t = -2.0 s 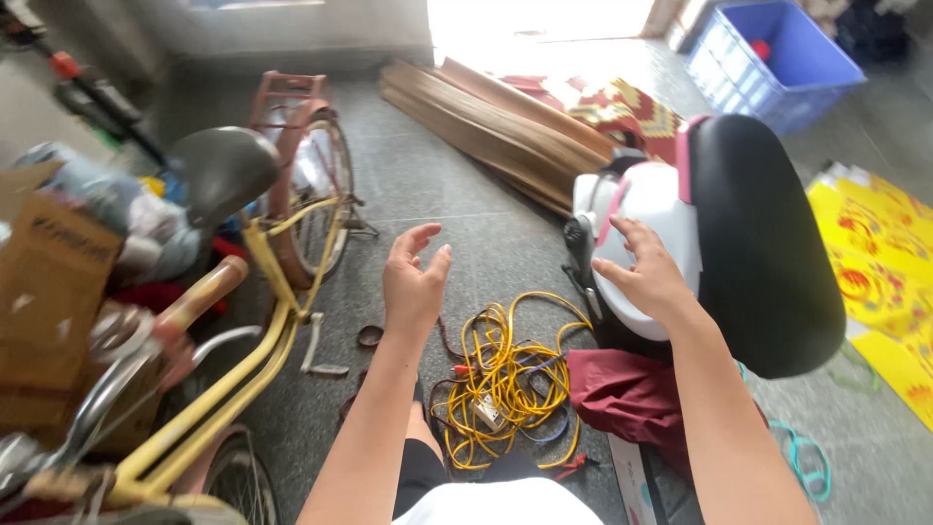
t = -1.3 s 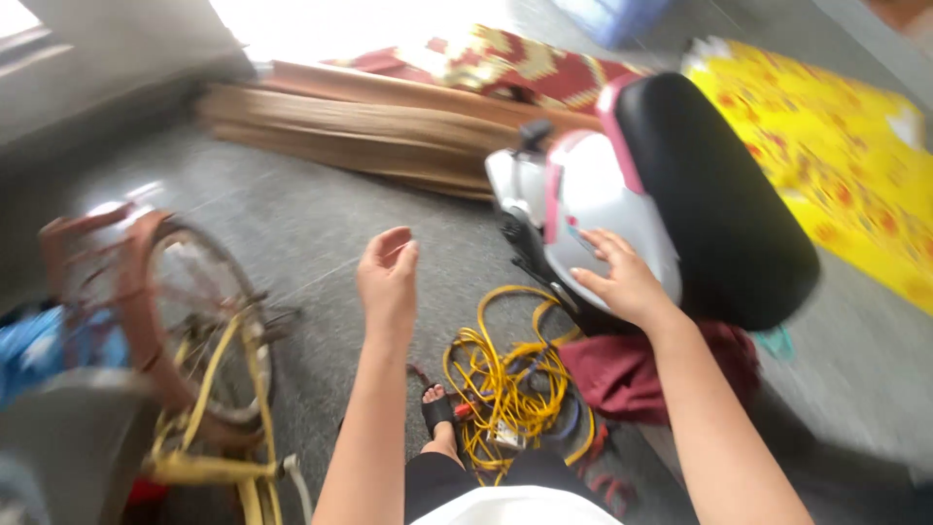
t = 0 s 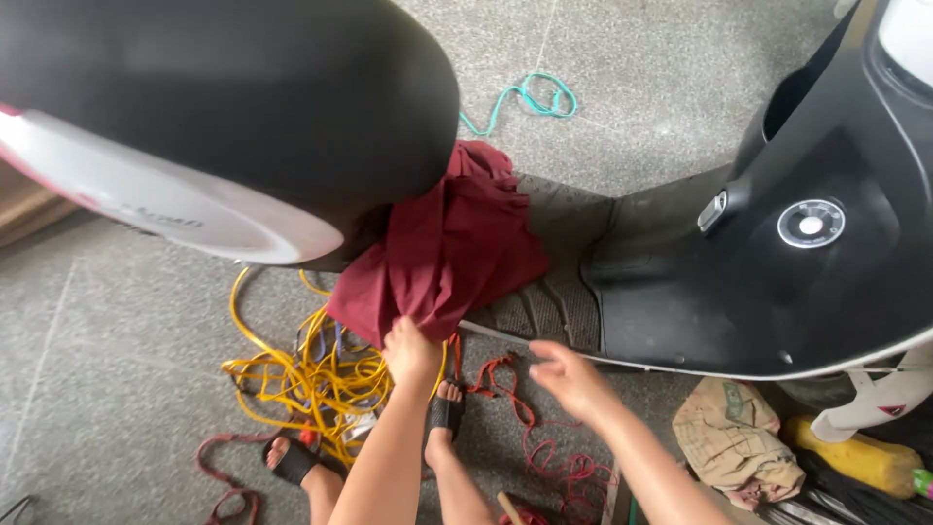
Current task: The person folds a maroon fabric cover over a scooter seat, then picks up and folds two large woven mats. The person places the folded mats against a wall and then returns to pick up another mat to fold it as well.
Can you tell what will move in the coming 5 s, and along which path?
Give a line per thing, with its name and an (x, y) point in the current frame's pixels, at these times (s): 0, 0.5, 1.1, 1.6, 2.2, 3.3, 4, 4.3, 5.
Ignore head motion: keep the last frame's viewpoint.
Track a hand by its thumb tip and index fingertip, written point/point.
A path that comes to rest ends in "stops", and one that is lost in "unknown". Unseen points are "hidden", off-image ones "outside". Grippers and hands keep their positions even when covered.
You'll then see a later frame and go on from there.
maroon fabric cover: (445, 251) (450, 274) (497, 455) hidden hidden outside outside hidden hidden
left hand: (440, 340)/(414, 325) (451, 335)/(452, 326) (388, 498)/(362, 477) outside unknown
right hand: (529, 371)/(528, 341) (528, 389)/(521, 374) (730, 483)/(701, 458) unknown

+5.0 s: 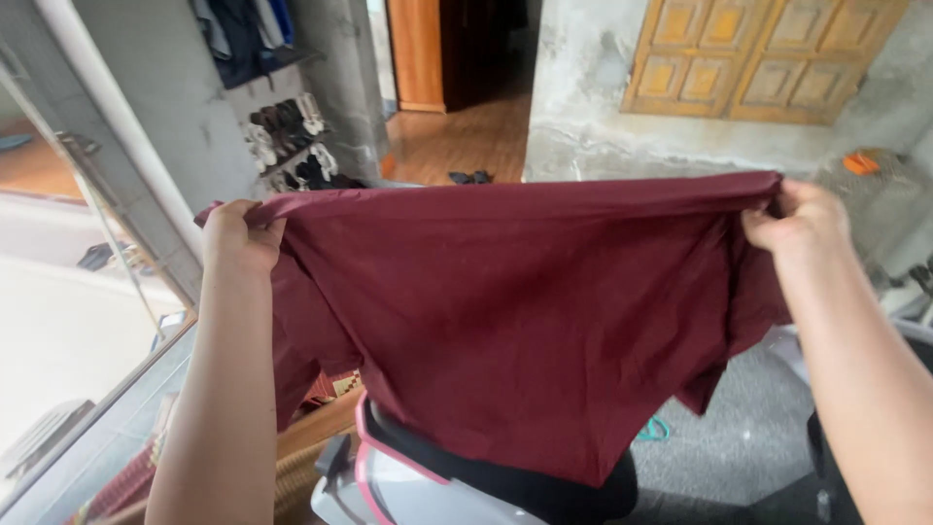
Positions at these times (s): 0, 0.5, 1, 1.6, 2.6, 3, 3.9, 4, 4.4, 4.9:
maroon fabric cover: (518, 314) (433, 332) (428, 447) (406, 448) (357, 419) (360, 415) (405, 425) (411, 426) (420, 417) (408, 420)
left hand: (246, 211)/(241, 209) (207, 310)/(206, 297) (202, 448)/(208, 441) (186, 416)/(194, 409) (169, 368)/(163, 363) (166, 382)/(173, 377) (419, 466)/(450, 466) (413, 464)/(451, 463) (390, 498)/(422, 453) (348, 491)/(327, 456)
right hand: (782, 186)/(779, 178) (755, 332)/(747, 324) outside outside (536, 503)/(533, 495) outside/(572, 488) (511, 502)/(484, 438) (525, 515)/(506, 430) (535, 501)/(528, 446) (523, 456)/(514, 418)

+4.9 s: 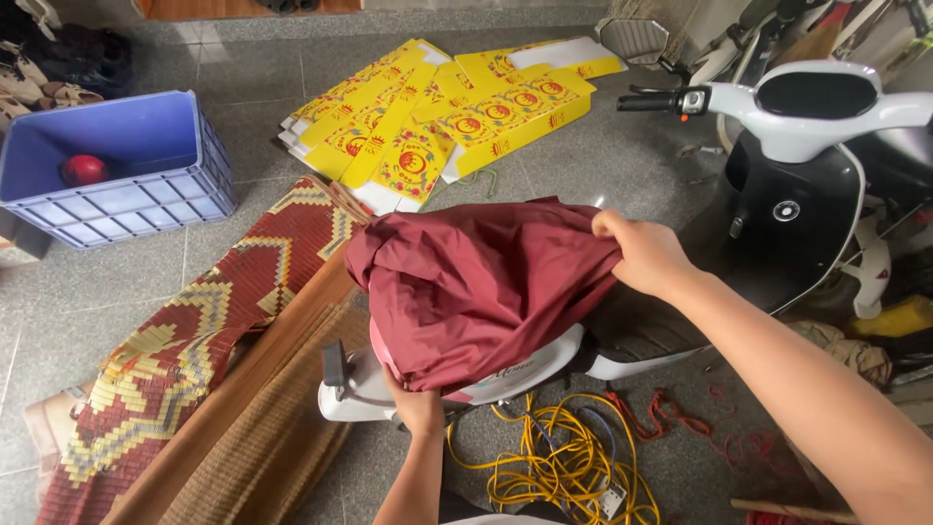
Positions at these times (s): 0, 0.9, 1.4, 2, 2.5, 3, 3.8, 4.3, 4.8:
maroon fabric cover: (474, 289) (459, 98) (465, 58) (466, 270) (462, 265) (456, 276) (438, 254) (438, 239) (442, 275)
left hand: (429, 380)/(383, 365) (290, 55)/(289, 41) (280, 25)/outside (332, 338)/(348, 322) (370, 262)/(369, 254) (406, 240)/(397, 230) (395, 220)/(383, 208) (388, 230)/(378, 222) (401, 219)/(387, 211)
right hand: (623, 262)/(605, 233) (661, 40)/(651, 28) (684, 21)/outside (603, 317)/(590, 283) (536, 268)/(537, 247) (431, 203)/(431, 194) (378, 188)/(390, 188) (471, 164)/(470, 169) (498, 208)/(503, 207)

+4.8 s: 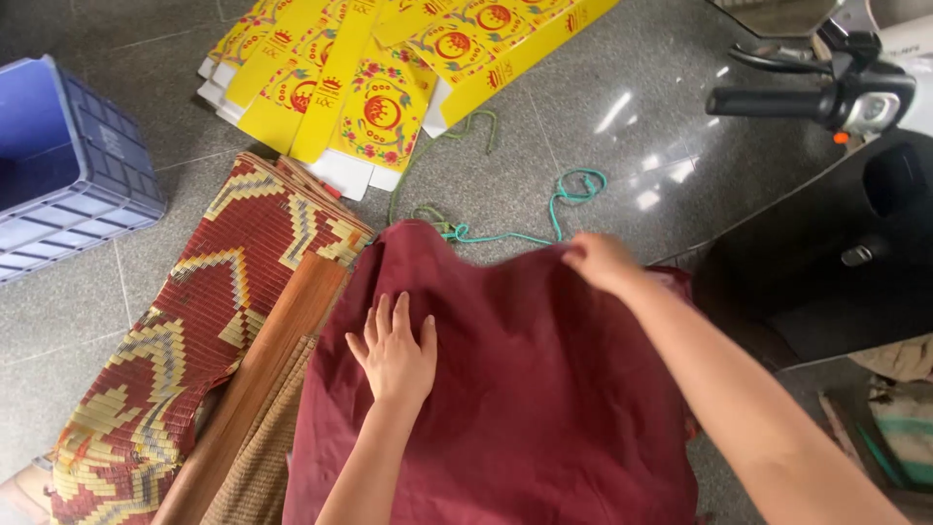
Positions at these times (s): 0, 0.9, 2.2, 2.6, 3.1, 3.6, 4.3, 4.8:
maroon fabric cover: (496, 394) (511, 428) (544, 423) (562, 441) (553, 438) (667, 422) outside outside
left hand: (428, 323)/(403, 300) (424, 369)/(403, 344) outside outside/(346, 510) outside (374, 440)/(346, 409) outside outside
right hand: (566, 260)/(572, 251) (679, 331)/(694, 306) (738, 460)/(709, 463) (786, 514)/(778, 493) (737, 519)/(699, 489) (925, 368)/(907, 375) outside outside

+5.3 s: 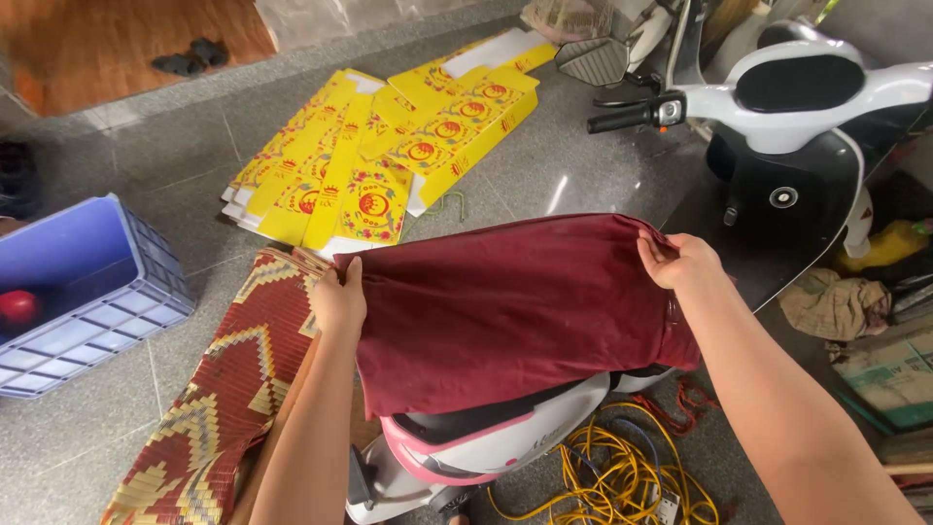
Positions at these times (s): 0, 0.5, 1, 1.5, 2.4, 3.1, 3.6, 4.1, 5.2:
maroon fabric cover: (510, 314) (479, 316) (485, 331) (501, 348) (505, 362) (522, 352) (603, 209) (499, 338) (481, 330)
left hand: (358, 261)/(348, 276) (394, 311)/(362, 300) (434, 283)/(415, 266) (483, 293)/(462, 286) (492, 295)/(465, 281) (504, 297)/(503, 298) (539, 153)/(526, 155) (433, 355)/(409, 346) (419, 299)/(401, 284)
right hand: (671, 238)/(660, 237) (530, 306)/(542, 282) (535, 376)/(552, 363) (538, 405)/(532, 417) (571, 431)/(567, 420) (582, 404)/(581, 396) (687, 245)/(706, 226) (560, 419)/(563, 409) (543, 315)/(577, 299)

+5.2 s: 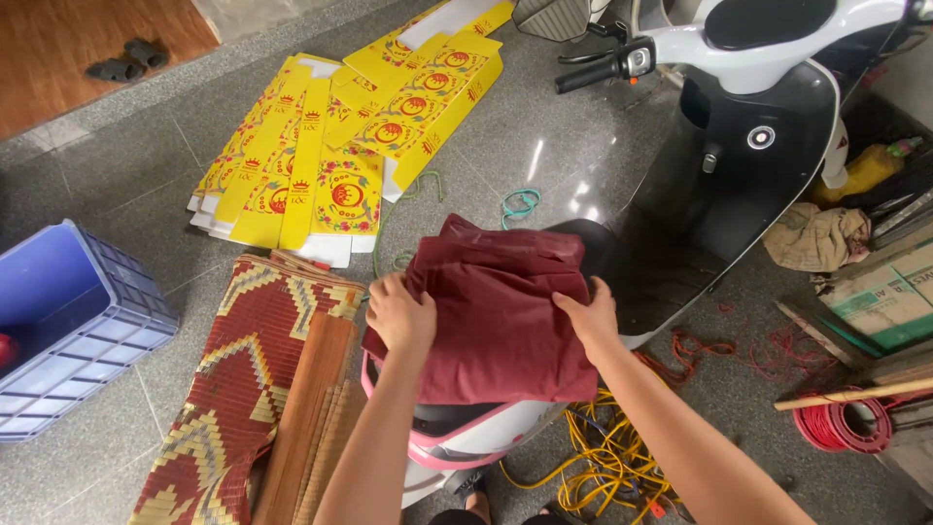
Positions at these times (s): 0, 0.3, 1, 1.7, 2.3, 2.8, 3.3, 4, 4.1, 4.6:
maroon fabric cover: (496, 318) (485, 321) (485, 321) (485, 321) (495, 352) (502, 360) (490, 331) (479, 354) (479, 354) (491, 360)
left hand: (426, 294)/(406, 280) (486, 303)/(471, 275) (484, 328)/(466, 297) (447, 418)/(472, 339) (462, 415)/(465, 370) (384, 302)/(422, 346) (419, 324)/(379, 304) (453, 313)/(436, 298) (448, 316)/(411, 299) (450, 324)/(402, 331)
right hand: (553, 295)/(584, 275) (520, 307)/(528, 271) (517, 329)/(527, 291) (526, 416)/(485, 347) (563, 421)/(514, 375) (570, 385)/(527, 360) (542, 317)/(526, 283) (522, 327)/(534, 300) (532, 331)/(562, 295) (545, 335)/(561, 342)

